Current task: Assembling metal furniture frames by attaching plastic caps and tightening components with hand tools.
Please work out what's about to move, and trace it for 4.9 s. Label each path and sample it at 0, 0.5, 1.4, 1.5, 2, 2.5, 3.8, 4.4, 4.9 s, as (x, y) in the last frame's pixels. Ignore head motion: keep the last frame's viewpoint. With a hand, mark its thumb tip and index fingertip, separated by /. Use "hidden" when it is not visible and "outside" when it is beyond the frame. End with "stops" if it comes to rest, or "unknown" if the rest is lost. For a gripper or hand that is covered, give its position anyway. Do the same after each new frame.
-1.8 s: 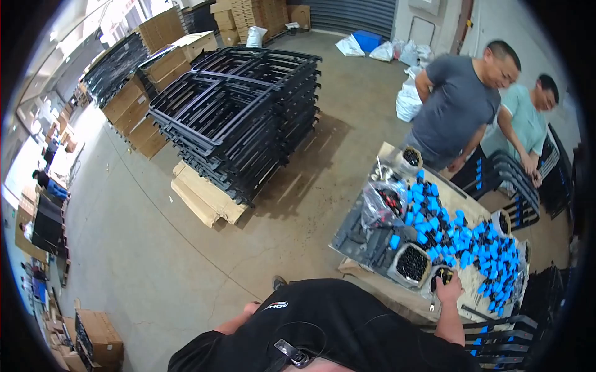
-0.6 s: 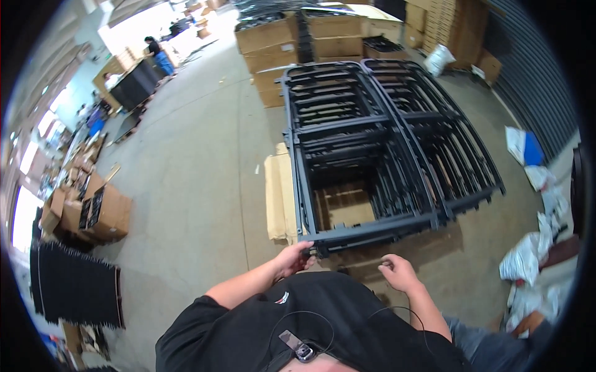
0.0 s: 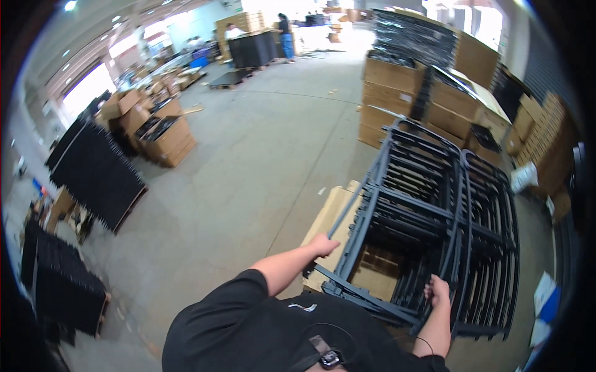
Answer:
black metal frame: (400, 209) (404, 209) outside outside outside outside outside outside outside
left hand: (340, 245)/(330, 247) (324, 240)/(319, 245) (276, 272)/(275, 271) (266, 278)/(270, 276) (249, 369)/outside outside outside unknown

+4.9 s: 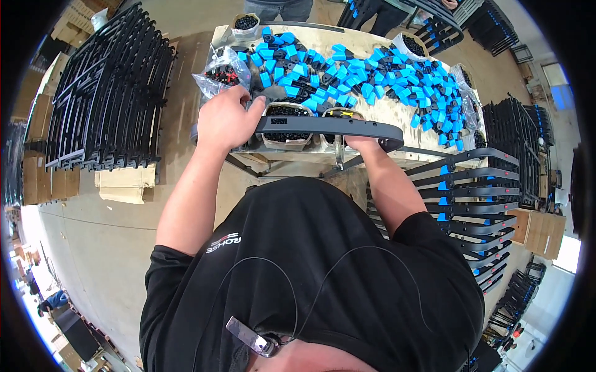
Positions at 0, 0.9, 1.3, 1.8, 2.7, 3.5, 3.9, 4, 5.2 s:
left hand: (261, 100)/(245, 104) (255, 99)/(242, 102) (253, 98)/(240, 100) (245, 131)/(246, 124) (294, 120)/(293, 118) (377, 179)/(373, 169) (344, 175)/(339, 175) (341, 175)/(336, 174) (317, 181)/(312, 181)
right hand: (348, 125)/(349, 124) (343, 128)/(340, 127) (344, 141)/(343, 148) (357, 176)/(355, 171) (361, 226)/(360, 219) (381, 169)/(373, 179) (407, 141)/(404, 147) (409, 136)/(409, 141) (414, 121)/(414, 126)

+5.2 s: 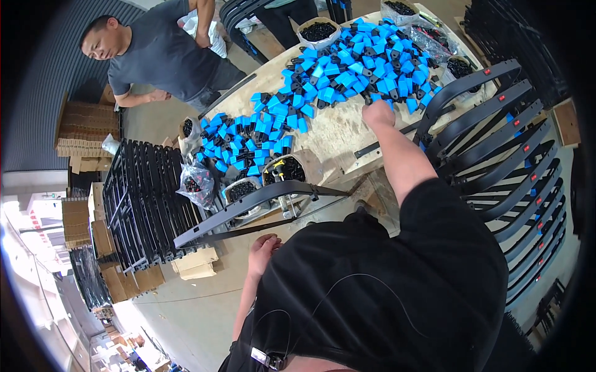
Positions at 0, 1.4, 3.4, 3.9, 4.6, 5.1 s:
black metal frame: (247, 202) (247, 202) (247, 202) (283, 179) (288, 174) (288, 174)
blue and black plastic cap: hidden (313, 242) hidden (309, 216) (317, 215) (310, 198)
left hand: (272, 237)/(276, 236) (250, 205)/(242, 200) (320, 227)/(314, 221) (304, 206)/(305, 207) (317, 213)/(321, 206) (313, 197)/(317, 190)
right hand: (368, 108)/(375, 111) (318, 238)/(315, 244) (326, 223)/(322, 222) (346, 198)/(349, 206) (374, 206)/(371, 214) (356, 210)/(355, 216)

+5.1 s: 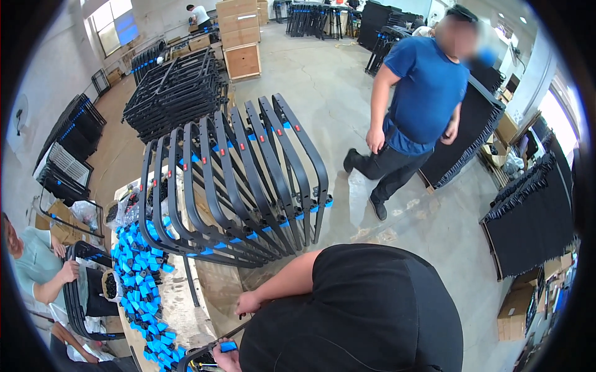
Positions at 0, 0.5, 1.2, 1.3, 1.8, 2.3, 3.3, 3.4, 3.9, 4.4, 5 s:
black metal frame: (194, 355) outside outside outside outside outside outside outside outside stops
blue and black plastic cap: (227, 347) (232, 341) (228, 339) (227, 339) (225, 340) (227, 340) (212, 344) stops
black bolt: hidden (232, 323) (216, 333) (215, 334) (216, 337) (214, 337) hidden hidden hidden hidden hidden
right hand: (235, 315)/(244, 316) (226, 315)/(235, 317) (210, 330)/(218, 332) (208, 332)/(214, 334) (209, 336)/(218, 337) (207, 337)/(215, 335) (202, 335)/(223, 350) (205, 340)/(225, 352) (214, 339)/(219, 336) (214, 339)/(213, 335) (216, 340)/(214, 336)

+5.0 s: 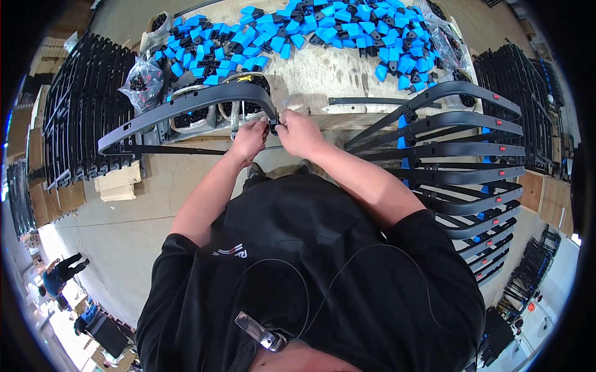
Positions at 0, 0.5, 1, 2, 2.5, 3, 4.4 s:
blue and black plastic cap: (187, 113) (187, 113) (187, 113) (187, 113) (187, 111) (129, 186) (136, 166)
black bolt: hidden hidden hidden (315, 149) hidden hidden (142, 157)
left hand: (266, 121)/(267, 130) (265, 124)/(268, 131) (265, 121)/(268, 126) (221, 116)/(216, 113) (199, 103)/(191, 99) (159, 179)/(153, 167) (139, 158)/(140, 160)
right hand: (279, 128)/(285, 125) (278, 128)/(284, 126) (279, 129)/(285, 126) (307, 127)/(309, 134) (295, 175)/(297, 181) (170, 151)/(163, 159) (152, 168)/(158, 161)

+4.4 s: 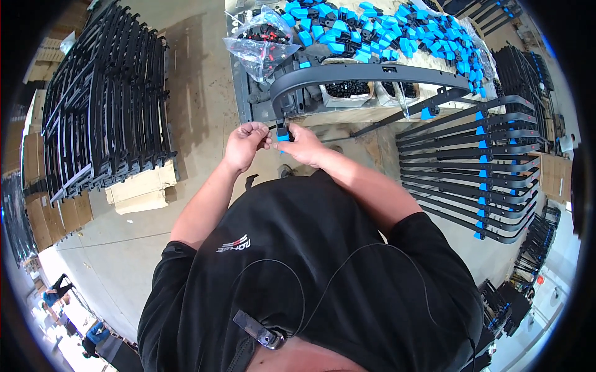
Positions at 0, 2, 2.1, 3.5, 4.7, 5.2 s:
small black nut: hidden (299, 140) (299, 141) (277, 125) hidden hidden
left hand: (264, 129)/(267, 132) (296, 147)/(296, 138) (298, 147)/(297, 138) (276, 128)/(270, 132) stops
right hand: (277, 145)/(284, 137) (312, 115)/(290, 128) (312, 116)/(290, 128) (287, 120)/(289, 130) (286, 115)/(285, 121) (284, 115)/(282, 122)

